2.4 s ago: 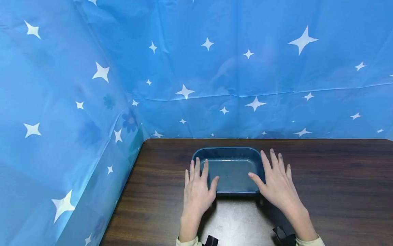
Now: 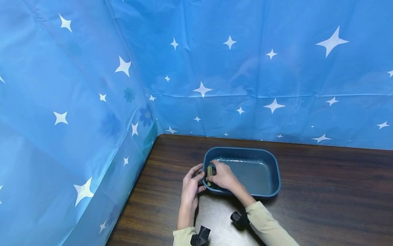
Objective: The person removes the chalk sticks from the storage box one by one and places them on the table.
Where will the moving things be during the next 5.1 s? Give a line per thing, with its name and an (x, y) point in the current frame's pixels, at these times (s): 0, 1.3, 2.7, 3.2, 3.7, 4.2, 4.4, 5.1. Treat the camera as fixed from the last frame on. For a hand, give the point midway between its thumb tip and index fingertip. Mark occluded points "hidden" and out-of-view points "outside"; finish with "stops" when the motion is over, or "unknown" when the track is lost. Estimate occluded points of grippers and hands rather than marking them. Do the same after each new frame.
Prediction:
green chalk stick: (209, 175) (226, 169) (290, 174) (298, 182) (304, 188) stops
right hand: (204, 166) (218, 160) (276, 161) (284, 169) (290, 174) (289, 176) (289, 176) (295, 165)

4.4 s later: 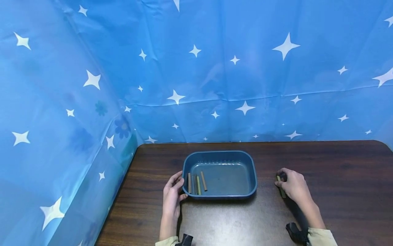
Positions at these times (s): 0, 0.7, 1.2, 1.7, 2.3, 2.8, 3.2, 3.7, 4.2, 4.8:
right hand: (267, 174) (270, 162) (264, 157) (241, 158) (217, 165) (207, 170) (201, 173) (196, 175) (192, 176) (192, 174)

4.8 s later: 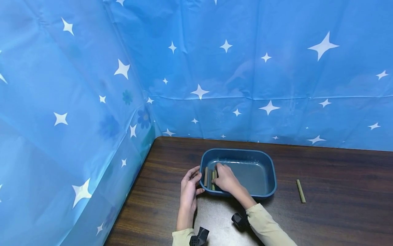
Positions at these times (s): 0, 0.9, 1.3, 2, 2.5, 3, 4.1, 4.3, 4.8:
tan chalk stick: (216, 176) (215, 175) (215, 174) (217, 176) (223, 173) (235, 170) (269, 170) (276, 172) (291, 174)
right hand: (208, 170) (208, 169) (208, 168) (210, 168) (217, 164) (227, 161) (260, 161) (266, 162) (281, 166)

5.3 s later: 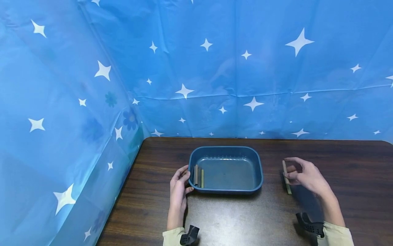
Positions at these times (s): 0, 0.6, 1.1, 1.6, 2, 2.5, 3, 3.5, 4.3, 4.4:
tan chalk stick: (286, 172) (291, 180) (290, 183) stops
right hand: (276, 164) (282, 171) (280, 174) (278, 173) (279, 172) (281, 163) (272, 156) (241, 156) (216, 164) (214, 165)

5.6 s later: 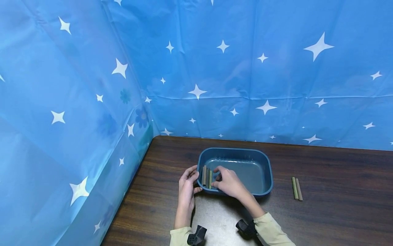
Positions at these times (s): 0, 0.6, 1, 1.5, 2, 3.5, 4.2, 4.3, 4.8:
yellow-green chalk stick: (211, 179) (210, 179) (210, 179) (210, 180) (209, 179) (219, 173) (235, 168) (238, 168) (255, 168)
right hand: (207, 174) (204, 171) (203, 170) (202, 172) (202, 172) (211, 163) (227, 157) (230, 157) (246, 157)

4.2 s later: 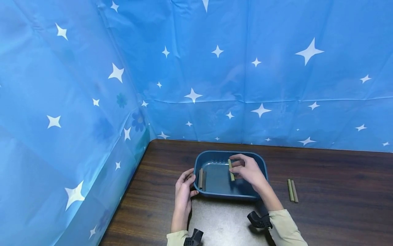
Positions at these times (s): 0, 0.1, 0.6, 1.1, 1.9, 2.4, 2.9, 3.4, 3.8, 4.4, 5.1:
yellow-green chalk stick: (231, 170) (235, 170) (251, 170) (272, 171) (296, 179) (300, 188) (299, 190) stops
right hand: (223, 160) (226, 159) (242, 159) (262, 160) (283, 169) (289, 176) (287, 178) (286, 177) (287, 170) (256, 163) (218, 171)

